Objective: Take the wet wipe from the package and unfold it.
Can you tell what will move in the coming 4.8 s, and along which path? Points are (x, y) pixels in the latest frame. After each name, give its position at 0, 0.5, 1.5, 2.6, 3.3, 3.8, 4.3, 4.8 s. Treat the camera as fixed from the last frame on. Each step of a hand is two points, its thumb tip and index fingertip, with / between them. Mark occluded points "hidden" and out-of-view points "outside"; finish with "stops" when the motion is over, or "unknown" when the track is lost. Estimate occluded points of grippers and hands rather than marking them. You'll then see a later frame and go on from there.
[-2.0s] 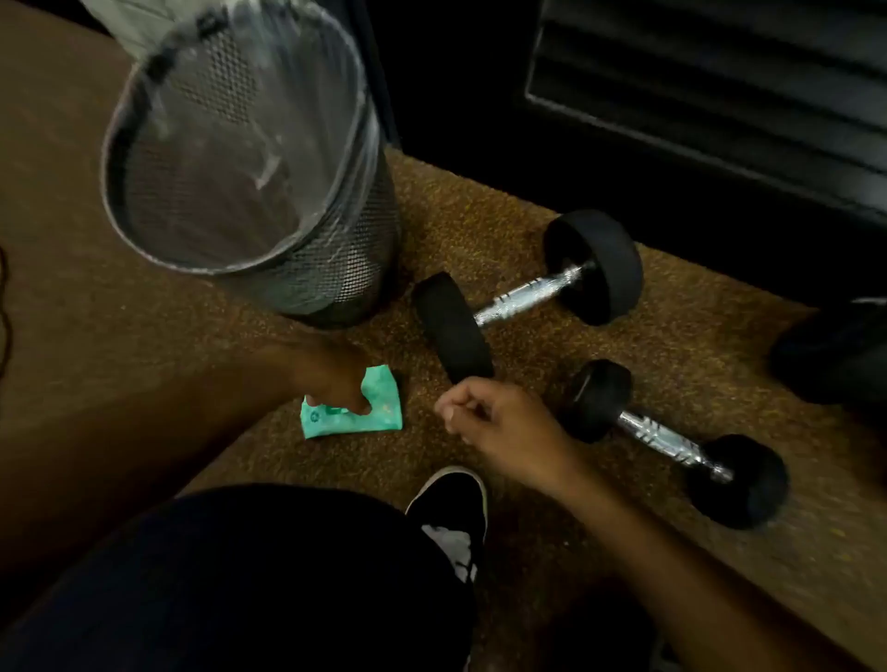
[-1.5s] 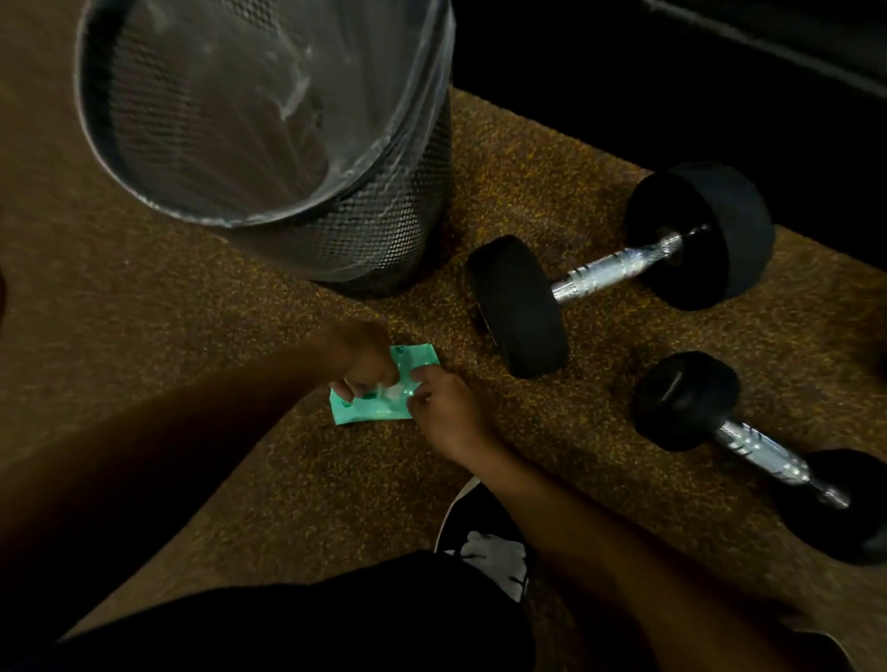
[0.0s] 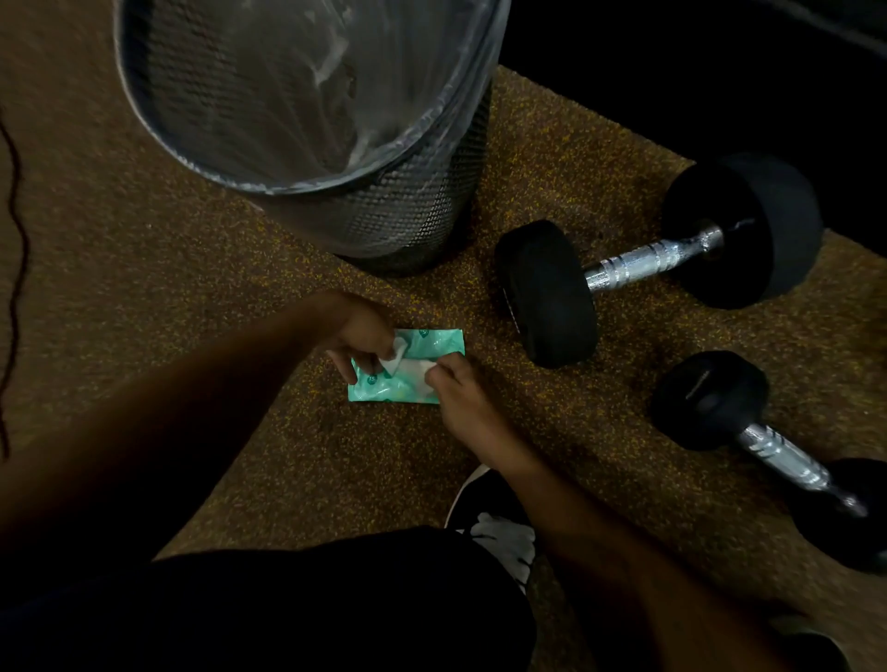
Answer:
green wet wipe package: (406, 367) (405, 364) (440, 385) stops
right hand: (429, 370)/(425, 376) (436, 383)/(436, 394) unknown

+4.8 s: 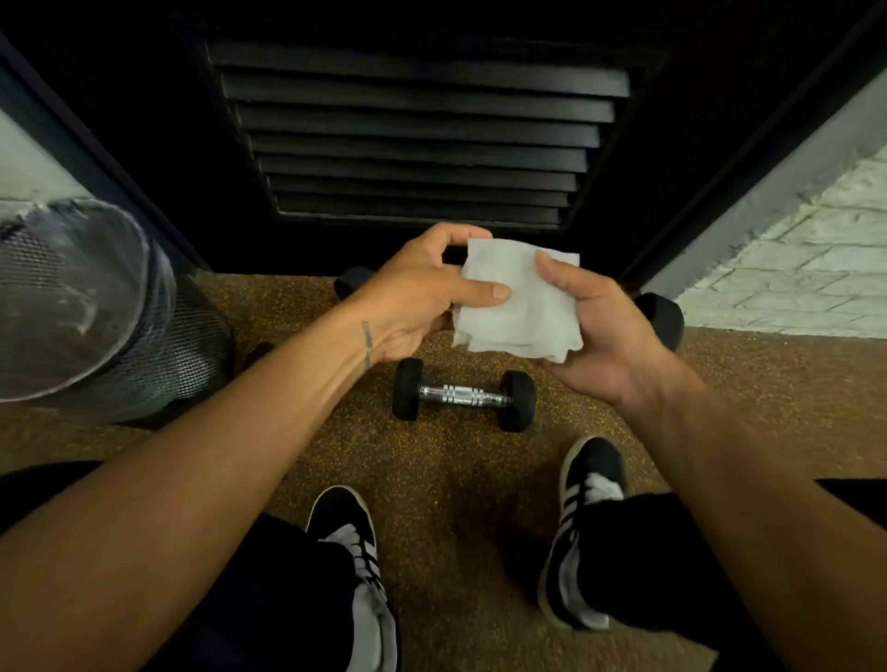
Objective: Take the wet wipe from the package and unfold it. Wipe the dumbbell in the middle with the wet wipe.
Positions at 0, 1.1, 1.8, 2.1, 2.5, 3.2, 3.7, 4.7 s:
white wet wipe: (518, 301) (448, 379) (455, 386) (450, 386) (453, 387) (445, 386) (461, 382) (449, 380)
left hand: (509, 301)/(492, 244) (425, 410)/(411, 361) (418, 422)/(409, 367) (429, 422)/(409, 365) (420, 436)/(413, 364) (423, 438)/(410, 367) (424, 409)/(412, 348) (420, 419)/(410, 357)
right hand: (533, 263)/(500, 267) (448, 409)/(432, 371) (444, 409)/(443, 376) (459, 402)/(450, 375) (455, 418)/(446, 381) (452, 404)/(443, 377) (464, 412)/(453, 380) (443, 408)/(433, 373)

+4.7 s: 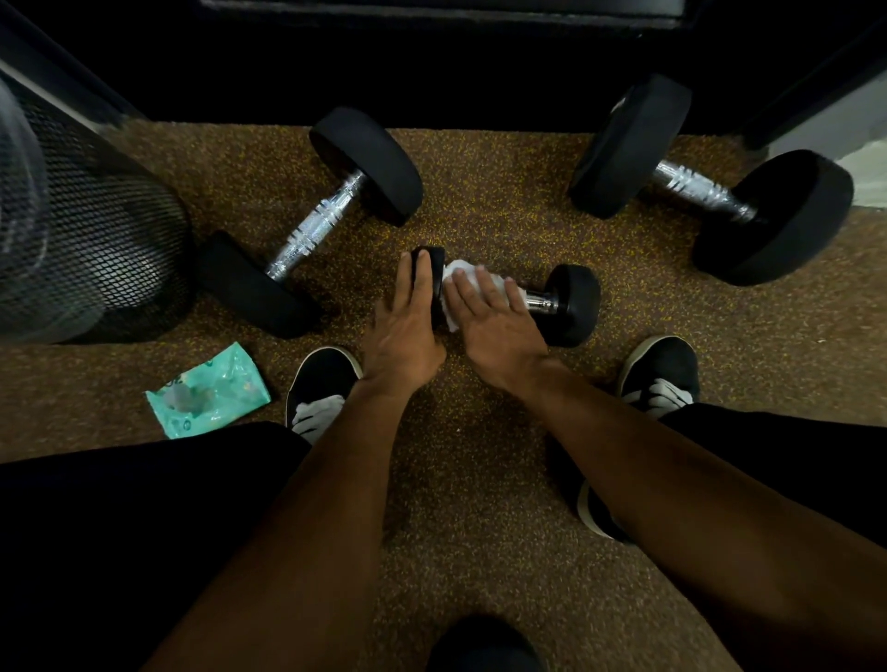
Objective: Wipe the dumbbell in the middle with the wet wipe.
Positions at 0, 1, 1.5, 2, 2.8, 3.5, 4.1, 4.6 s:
white wet wipe: (475, 288) (475, 273) (478, 282) (481, 284) (455, 302) (455, 319) (499, 300) (501, 293)
small black dumbbell with chrome handle: (503, 296) (503, 284) (505, 286) (505, 284) (499, 308) (497, 325) (501, 309) (503, 301)
left hand: (435, 339)/(420, 255) (428, 265)/(427, 231) (429, 268)/(429, 234) (427, 261)/(429, 229) (428, 325)/(421, 292) (426, 321)/(421, 286) (433, 280)/(425, 247) (436, 283)/(434, 247)
right hand: (466, 327)/(452, 277) (465, 316)/(451, 259) (467, 326)/(452, 274) (478, 328)/(457, 277) (468, 325)/(451, 294) (471, 340)/(451, 309) (506, 338)/(499, 298) (502, 330)/(502, 280)

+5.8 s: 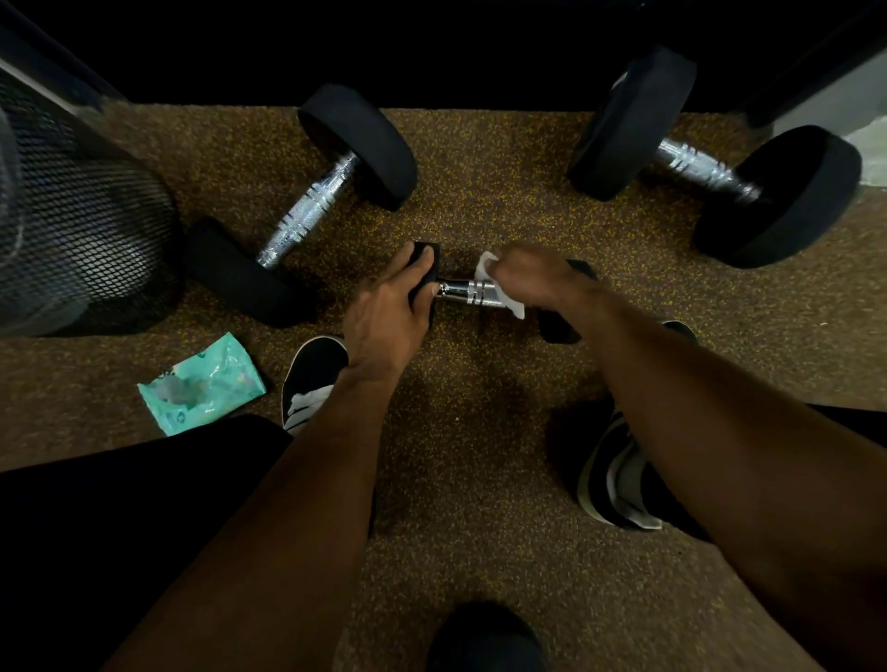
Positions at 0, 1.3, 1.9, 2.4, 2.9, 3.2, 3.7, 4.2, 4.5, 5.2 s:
white wet wipe: (499, 285) (521, 277) (490, 281) (515, 303) (464, 305) (481, 305) (498, 320) (535, 292) (540, 282) (532, 273)
small black dumbbell with chrome handle: (499, 294) (504, 267) (499, 287) (498, 313) (498, 309) (498, 308) (499, 308) (495, 301) stops
left hand: (432, 282)/(427, 248) (430, 241)/(437, 205) (434, 296)/(422, 276) (434, 319)/(425, 268) (436, 319)/(424, 271) (437, 315)/(420, 262) (440, 313)/(427, 259) (543, 254)/(524, 245) (492, 257)/(468, 255) (494, 300)/(480, 282)
right hand: (494, 262)/(494, 280) (511, 312)/(514, 269) (484, 295)/(474, 264) (506, 343)/(504, 301) (475, 309)/(468, 300) (476, 332)/(454, 299) (496, 315)/(490, 310) (557, 271)/(533, 260) (570, 261)/(549, 249) (565, 254)/(550, 246)

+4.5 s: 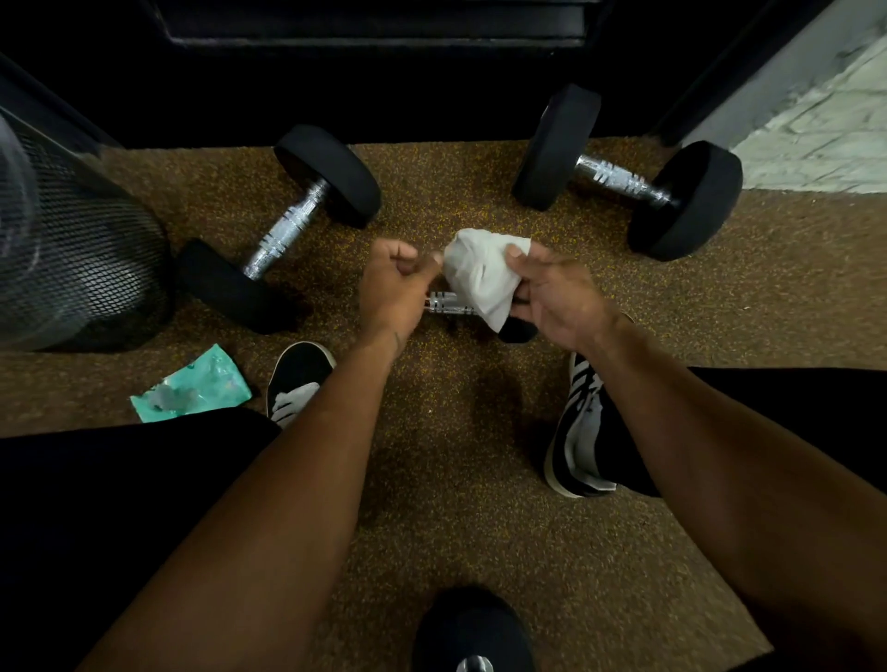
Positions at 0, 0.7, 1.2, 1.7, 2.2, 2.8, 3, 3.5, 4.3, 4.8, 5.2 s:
white wet wipe: (485, 274) (479, 269) (469, 282) (483, 251) (456, 279) (492, 277) (485, 288) (485, 290) (464, 314) (497, 319) (498, 319)
left hand: (442, 255)/(423, 255) (449, 294)/(438, 281) (461, 265)/(431, 216) (480, 257)/(479, 230) (478, 308)/(487, 274) (481, 279)/(481, 273) (464, 292)/(477, 279) (479, 307)/(497, 281) (487, 339)/(470, 307) (484, 308)/(501, 300) (483, 313)/(503, 306)
right hand: (507, 255)/(491, 248) (502, 249)/(490, 245) (487, 254)/(477, 253) (503, 228)/(494, 227) (518, 301)/(533, 252) (521, 301)/(534, 252) (521, 301)/(535, 254) (524, 293)/(531, 250) (525, 288)/(530, 250) (526, 296)/(531, 254) (526, 302)/(531, 258)

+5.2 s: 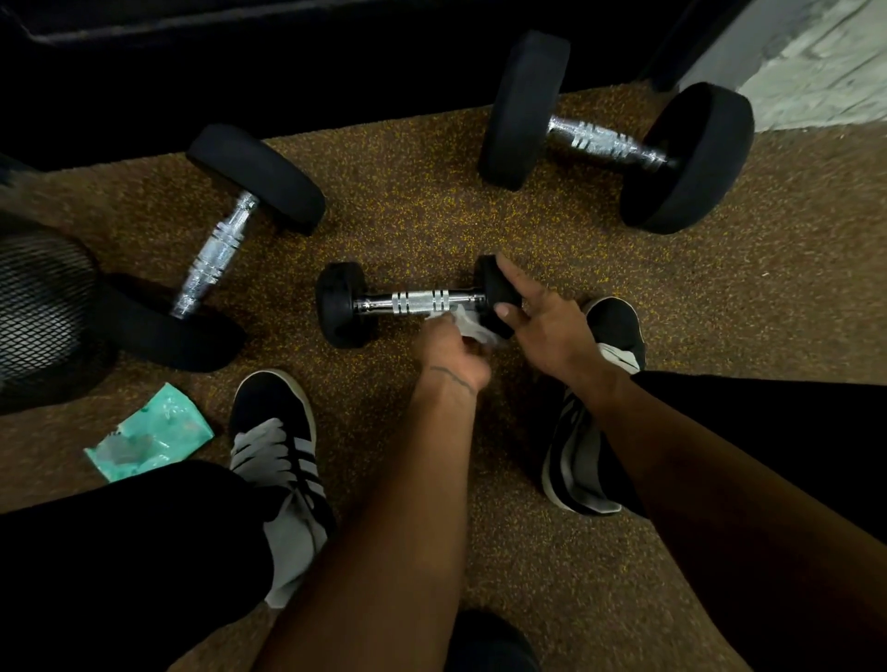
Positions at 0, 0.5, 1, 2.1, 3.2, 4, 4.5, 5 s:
white wet wipe: (471, 326) (454, 328) (417, 305) (436, 291) (444, 298) (441, 305) (404, 292) (433, 280)
left hand: (454, 319)/(475, 311) (446, 325)/(460, 311) (414, 310)/(414, 291) (449, 322)/(453, 269) (454, 332)/(461, 289) (467, 333)/(464, 293) (409, 320)/(400, 286) (404, 248)/(429, 249)
right hand: (500, 304)/(501, 252) (502, 299)/(503, 249) (502, 302)/(504, 250) (501, 296)/(503, 245) (501, 301)/(502, 251) (497, 303)/(500, 252) (501, 297)/(502, 249) (488, 241)/(485, 257)

